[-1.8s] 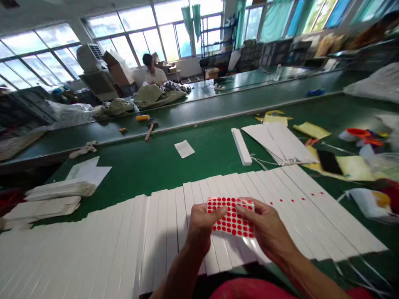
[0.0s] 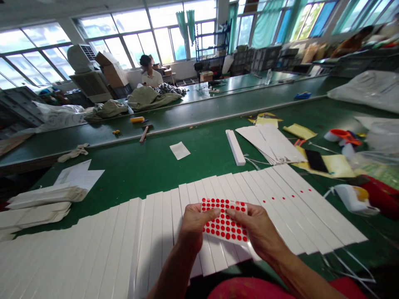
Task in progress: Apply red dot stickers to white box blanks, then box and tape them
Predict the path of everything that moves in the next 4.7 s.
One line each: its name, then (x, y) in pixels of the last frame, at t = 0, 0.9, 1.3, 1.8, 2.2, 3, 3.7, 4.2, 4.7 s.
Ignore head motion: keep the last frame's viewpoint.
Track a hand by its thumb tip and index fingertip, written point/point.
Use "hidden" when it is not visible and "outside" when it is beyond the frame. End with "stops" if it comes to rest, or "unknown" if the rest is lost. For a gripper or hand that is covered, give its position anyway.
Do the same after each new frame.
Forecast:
sheet of red dot stickers: (225, 219) (224, 220) (217, 219) (218, 220) (218, 220) (220, 216) (221, 221) (220, 218) (211, 221)
red dot sticker: hidden (235, 206) (266, 201) (257, 201) hidden hidden hidden hidden hidden
red dot sticker: hidden hidden hidden hidden hidden hidden hidden (234, 205) (247, 204)
left hand: (222, 211)/(224, 210) (224, 211)/(225, 214) (218, 213)/(217, 215) (218, 214)/(218, 218) (218, 214)/(218, 218) (219, 209)/(220, 212) (220, 212)/(221, 218) (219, 210)/(219, 214) (212, 213)/(211, 219)
right hand: (230, 210)/(225, 210) (237, 205)/(235, 206) (269, 198)/(269, 200) (259, 201)/(256, 203) (258, 205)/(255, 208) (259, 205)/(253, 203) (236, 206)/(236, 209) (236, 204)/(236, 205) (248, 204)/(249, 206)

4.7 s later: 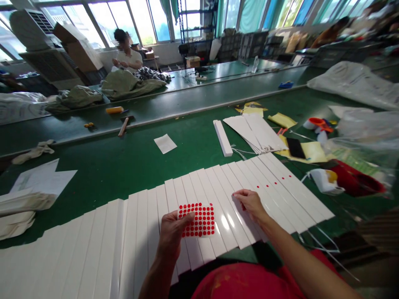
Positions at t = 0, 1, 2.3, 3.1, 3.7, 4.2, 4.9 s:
sheet of red dot stickers: (196, 220) (197, 219) (193, 223) (192, 221) (196, 223) (191, 225) (184, 226)
red dot sticker: hidden hidden hidden hidden (200, 203) (208, 195) (212, 199)
left hand: (196, 212)/(196, 217) (196, 211)/(196, 217) (191, 214)/(191, 219) (190, 214)/(190, 220) (194, 216)/(194, 221) (190, 217)/(190, 222) (181, 218)/(182, 221)
right hand: (234, 195)/(235, 196) (229, 194)/(230, 192) (225, 197)/(223, 199) (223, 196)/(222, 190) (202, 206)/(200, 205) (209, 197)/(209, 197) (215, 199)/(212, 201)

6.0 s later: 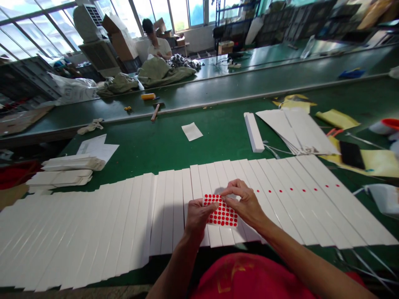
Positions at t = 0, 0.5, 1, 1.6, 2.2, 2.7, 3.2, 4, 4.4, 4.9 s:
sheet of red dot stickers: (220, 211) (205, 211) (207, 210) (211, 210) (211, 210) (197, 213) (198, 213) (205, 214) (197, 218) (195, 217)
red dot sticker: (221, 196) (226, 192) (228, 191) hidden hidden hidden hidden hidden hidden hidden
red dot sticker: hidden hidden hidden hidden hidden hidden hidden (200, 200) (208, 195) (207, 195)
left hand: (220, 203)/(219, 209) (204, 204)/(203, 206) (205, 203)/(204, 207) (210, 204)/(209, 206) (211, 203)/(211, 207) (197, 206)/(196, 208) (197, 205)/(196, 207) (205, 207)/(203, 212) (197, 212)/(196, 213) (194, 210)/(193, 213)
right hand: (225, 197)/(220, 197) (232, 193)/(228, 194) (231, 192)/(227, 194) (216, 193)/(211, 190) (214, 196)/(210, 197) (222, 194)/(218, 196) (221, 193)/(216, 188) (203, 200)/(199, 200) (214, 193)/(210, 195) (210, 194)/(207, 193)

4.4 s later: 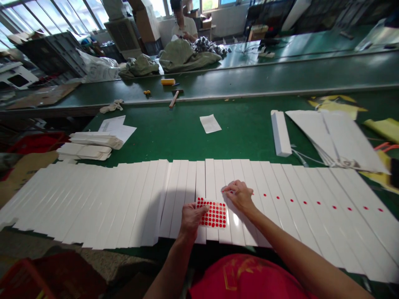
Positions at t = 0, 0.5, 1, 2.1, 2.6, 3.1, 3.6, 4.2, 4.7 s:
sheet of red dot stickers: (211, 213) (209, 212) (220, 205) (242, 247) (223, 226) (238, 232) (238, 229) (232, 223) (229, 222)
red dot sticker: hidden hidden hidden hidden (200, 219) (210, 197) (212, 194) stops
left hand: (212, 207)/(210, 207) (210, 205)/(207, 207) (215, 200)/(217, 198) (219, 243)/(218, 238) (201, 218)/(201, 218) (209, 196)/(210, 199) (209, 192)/(208, 185) (212, 210)/(213, 211) (210, 210)/(210, 212)
right hand: (229, 191)/(224, 192) (225, 191)/(222, 189) (230, 218)/(220, 210) (238, 243)/(237, 236) (218, 223)/(220, 219) (234, 225)/(238, 226) (231, 222)/(237, 223) (226, 217)/(231, 219) (223, 215)/(227, 216)

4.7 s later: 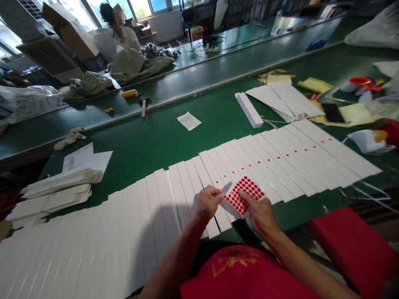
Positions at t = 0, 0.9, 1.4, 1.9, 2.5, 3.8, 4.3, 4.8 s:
sheet of red dot stickers: (244, 196) (243, 196) (242, 195) (239, 197) (232, 201) (226, 214) (222, 217) (220, 214)
red dot sticker: (224, 196) (209, 187) stops
left hand: (225, 195)/(224, 196) (207, 187)/(208, 188) (216, 187)/(213, 183) (231, 200)/(224, 185) (219, 196)/(213, 184) (228, 219)/(217, 192) (221, 212)/(212, 192) (218, 210)/(213, 194)
right hand: (238, 193)/(241, 192) (237, 192)/(241, 193) (237, 192)/(239, 193) (234, 191)/(233, 194) (240, 194)/(250, 186) (229, 198)/(232, 200) (226, 202)/(224, 204) (226, 201)/(223, 203)

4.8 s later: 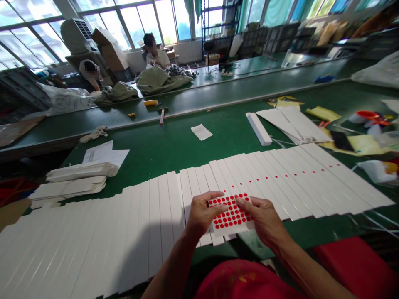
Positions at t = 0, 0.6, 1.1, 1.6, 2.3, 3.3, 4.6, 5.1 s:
sheet of red dot stickers: (231, 213) (230, 212) (230, 214) (228, 213) (226, 202) (226, 212) hidden hidden
left hand: (230, 208)/(225, 196) (229, 207)/(223, 198) (228, 206)/(223, 204) (224, 205)/(220, 204) (218, 196)/(215, 198) (216, 188)/(217, 189) unknown
right hand: (238, 201)/(234, 204) (237, 204)/(233, 204) (235, 205)/(232, 202) (233, 204)/(228, 202) (240, 205)/(233, 197) (226, 210)/(225, 201) unknown

